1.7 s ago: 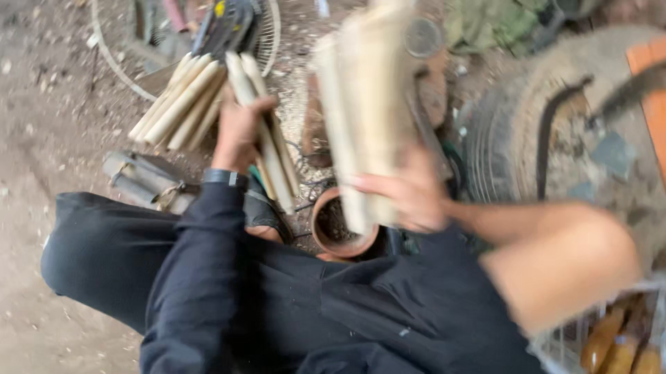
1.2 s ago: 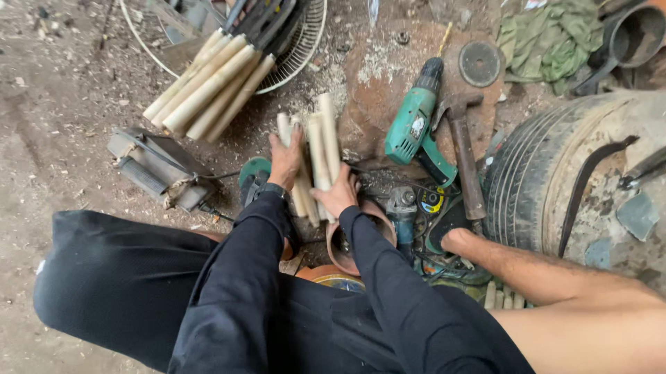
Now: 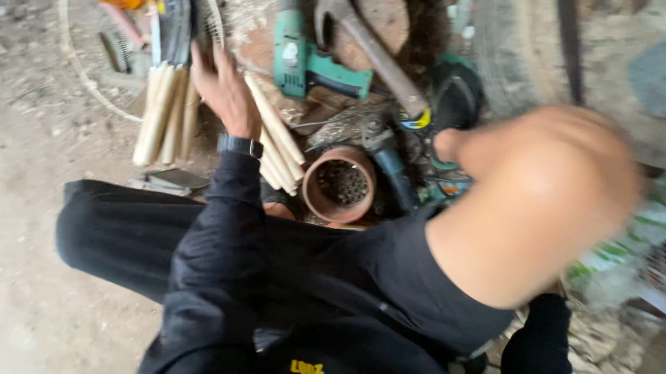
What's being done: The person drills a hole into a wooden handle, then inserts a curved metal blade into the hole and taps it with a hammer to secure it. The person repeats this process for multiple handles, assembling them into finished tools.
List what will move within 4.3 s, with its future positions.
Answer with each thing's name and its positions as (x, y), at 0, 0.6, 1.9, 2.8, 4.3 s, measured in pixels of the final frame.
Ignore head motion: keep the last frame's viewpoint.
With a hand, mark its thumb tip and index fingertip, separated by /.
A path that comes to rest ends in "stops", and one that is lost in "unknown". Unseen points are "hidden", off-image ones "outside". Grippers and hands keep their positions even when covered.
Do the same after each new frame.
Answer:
long pale wooden handle: hidden (264, 129) (216, 89) (209, 94) (321, 46)
left hand: (206, 61)/(187, 59) (270, 134)/(259, 132) (214, 103)/(220, 81) (200, 104)/(204, 85) (286, 90)/(324, 50)
right hand: (523, 192)/(522, 189) (533, 178)/(535, 175) (559, 157)/(566, 154) (576, 143)/(588, 140) (659, 172)/outside

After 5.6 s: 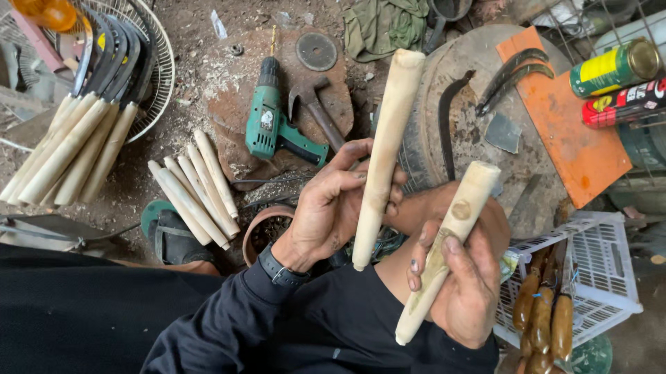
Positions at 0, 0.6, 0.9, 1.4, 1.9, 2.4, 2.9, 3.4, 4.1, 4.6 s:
long pale wooden handle: (386, 158) (383, 165) (386, 164) (388, 161) (385, 159) (383, 167) (383, 164) (378, 170) (196, 174) hidden
pale wooden handle with dark knot: (445, 250) (430, 254) (430, 256) (430, 256) (431, 256) (427, 260) (428, 261) (428, 262) (455, 272) (435, 271)
left hand: (357, 173)/(381, 141) (359, 170)/(385, 148) (358, 174)/(382, 149) (360, 177)/(375, 147) (358, 174)/(382, 146) (358, 171)/(385, 152) (364, 184)/(374, 151) (361, 176)/(375, 147) (223, 149)/(234, 145) (224, 139)/(222, 134)
right hand: (453, 241)/(445, 209) (435, 243)/(428, 213) (435, 244)/(428, 213) (434, 244)/(426, 214) (433, 246)/(426, 215) (432, 248)/(424, 220) (433, 249)/(424, 221) (431, 250)/(424, 223) (445, 259)/(453, 251) (423, 252)/(444, 229)

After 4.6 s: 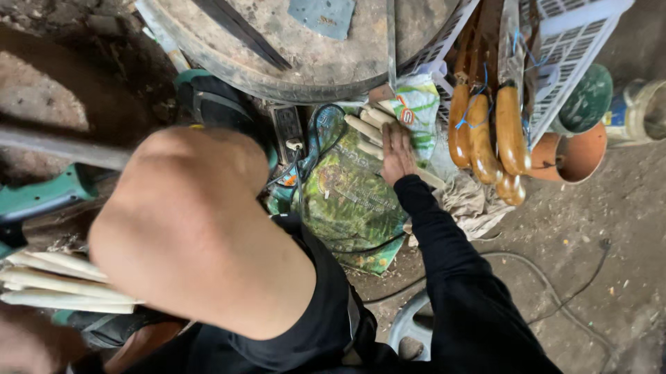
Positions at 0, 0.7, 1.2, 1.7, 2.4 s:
bunch of smooth tapered wooden handles: (370, 131) (370, 136) (379, 155) (390, 154) (239, 155)
left hand: (30, 291)/(34, 276) (387, 174)/(383, 171) (389, 155)/(336, 136) (375, 156)/(372, 122) (150, 145)/(225, 92)
right hand: (387, 152)/(389, 113) (365, 142)/(368, 131) (364, 148)/(365, 114) (403, 161)/(396, 142) (346, 126)/(351, 92)

